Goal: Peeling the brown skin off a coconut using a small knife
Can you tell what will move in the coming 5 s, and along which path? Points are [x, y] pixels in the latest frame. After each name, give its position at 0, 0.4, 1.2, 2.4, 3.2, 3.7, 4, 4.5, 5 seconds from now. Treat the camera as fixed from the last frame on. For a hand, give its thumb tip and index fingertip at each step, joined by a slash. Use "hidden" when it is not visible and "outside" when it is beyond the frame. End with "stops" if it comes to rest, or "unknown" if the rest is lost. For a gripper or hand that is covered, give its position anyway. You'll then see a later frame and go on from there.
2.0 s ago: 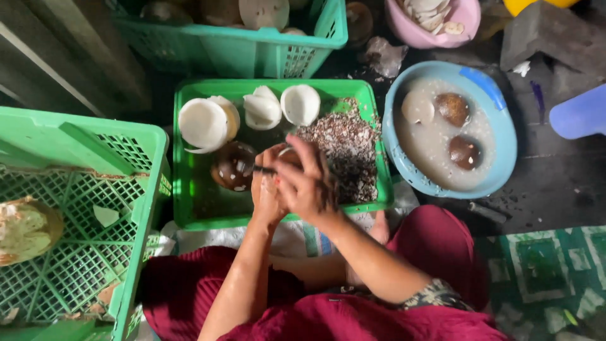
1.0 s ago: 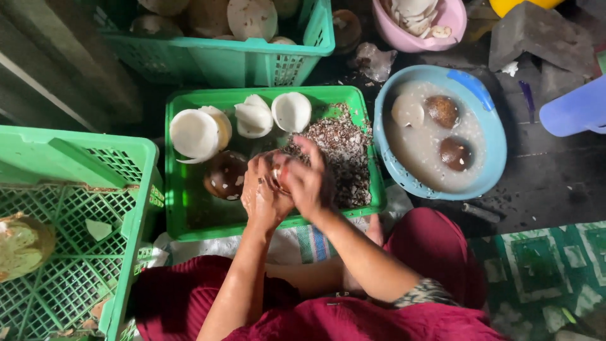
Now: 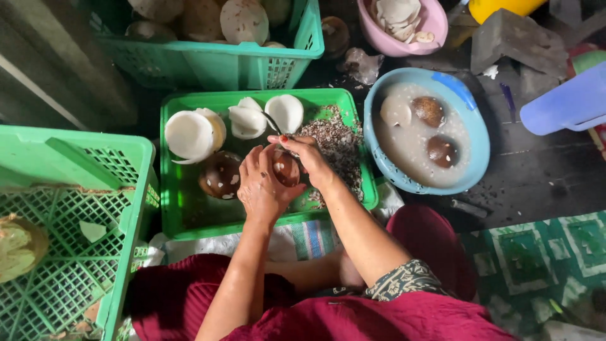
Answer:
small dark knife: [276, 130] [280, 145] [277, 142] [291, 136] [268, 151] [276, 128] [285, 134] stops
left hand: [303, 189]/[273, 149] [300, 186]/[270, 151] [305, 196]/[271, 154] [303, 197]/[264, 154] [297, 181]/[271, 150] [302, 193]/[274, 149] [306, 190]/[266, 146] [294, 177]/[269, 146] [305, 187]/[271, 146]
right hand: [276, 138]/[270, 138] [271, 153]/[273, 147] [263, 156]/[276, 124] [292, 148]/[285, 144] [270, 159]/[267, 157] [277, 140]/[275, 141] [284, 149]/[281, 141] [268, 168]/[264, 160] [278, 140]/[275, 146]

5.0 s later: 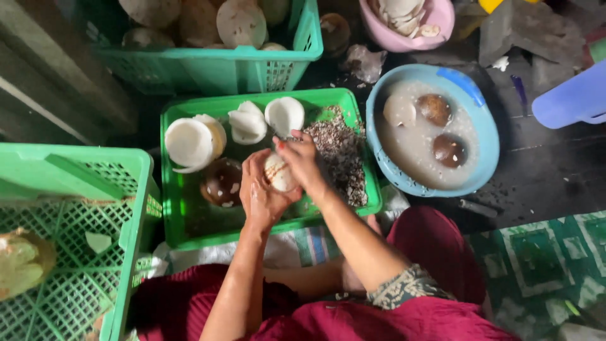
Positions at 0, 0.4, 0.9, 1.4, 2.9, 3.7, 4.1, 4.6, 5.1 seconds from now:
small dark knife: [286, 139] [272, 136] hidden hidden [287, 131] [279, 149] [280, 135] [291, 144] [277, 156]
left hand: [304, 191]/[269, 150] [305, 188]/[272, 149] [309, 186]/[273, 146] [307, 185]/[271, 146] [303, 192]/[265, 150] [301, 183]/[268, 151] [304, 192]/[271, 154] [303, 197]/[267, 151] [286, 182]/[267, 155]
right hand: [276, 144]/[274, 150] [278, 152]/[278, 152] [317, 183]/[316, 179] [312, 185]/[314, 185] [295, 149]/[289, 145] [270, 162]/[272, 160] [284, 148]/[279, 149] [291, 157]/[287, 153] [269, 172]/[270, 174]

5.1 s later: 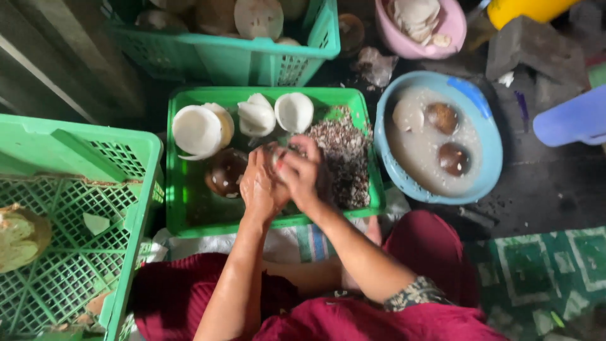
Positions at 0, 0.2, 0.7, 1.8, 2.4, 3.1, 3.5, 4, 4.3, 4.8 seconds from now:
partly peeled coconut: [277, 164] [284, 164] [292, 164] [279, 161] [284, 169] [285, 169] [289, 172] [288, 170] [291, 168] [293, 168]
small dark knife: [285, 149] [287, 138] [285, 125] [277, 150] [297, 150] [286, 133] [281, 126] [288, 140] [296, 140] [281, 145]
left hand: [292, 176]/[275, 147] [301, 184]/[277, 145] [309, 187]/[280, 145] [297, 178]/[274, 153] [304, 188]/[283, 147] [305, 189]/[279, 147] [309, 187]/[285, 149] [308, 192]/[283, 146] [311, 193]/[286, 147] [316, 187]/[288, 149]
right hand: [276, 165]/[277, 166] [277, 151]/[283, 144] [287, 137]/[286, 138] [274, 159]/[272, 158] [290, 158]/[285, 155] [284, 147]/[279, 138] [282, 138]/[281, 141] [290, 152]/[288, 155] [288, 145]/[290, 153] [287, 159]/[288, 153]

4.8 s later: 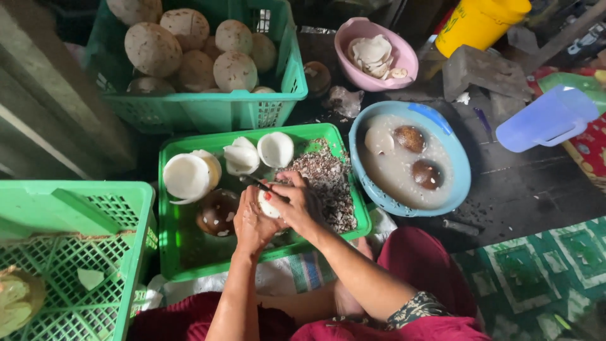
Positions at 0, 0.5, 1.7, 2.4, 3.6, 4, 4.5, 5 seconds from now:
partly peeled coconut: [272, 204] [277, 199] [273, 204] [270, 201] [267, 210] [262, 211] [262, 211] [266, 208]
small dark knife: [259, 184] [288, 166] [286, 166] [267, 169] [249, 204] [258, 190] [270, 177] [272, 174]
left hand: [295, 218]/[266, 187] [295, 217]/[266, 180] [289, 226]/[257, 187] [289, 220]/[263, 182] [282, 216]/[264, 192] [279, 218]/[259, 196] [284, 221]/[254, 192] [288, 221]/[257, 188]
right hand: [264, 196]/[266, 191] [290, 177]/[282, 177] [285, 176]/[277, 172] [266, 174]/[285, 163] [260, 213]/[258, 206] [258, 199]/[258, 197] [262, 189]/[260, 190] [267, 186]/[267, 189]

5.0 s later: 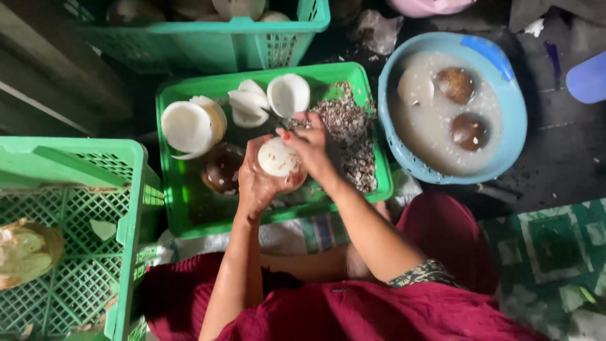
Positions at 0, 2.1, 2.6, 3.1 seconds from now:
small dark knife: [287, 124] [349, 160] [332, 168] [334, 174]
right hand: [280, 137]/[281, 141] [351, 168]/[349, 161] [332, 177]/[333, 166] [331, 179]/[332, 168]

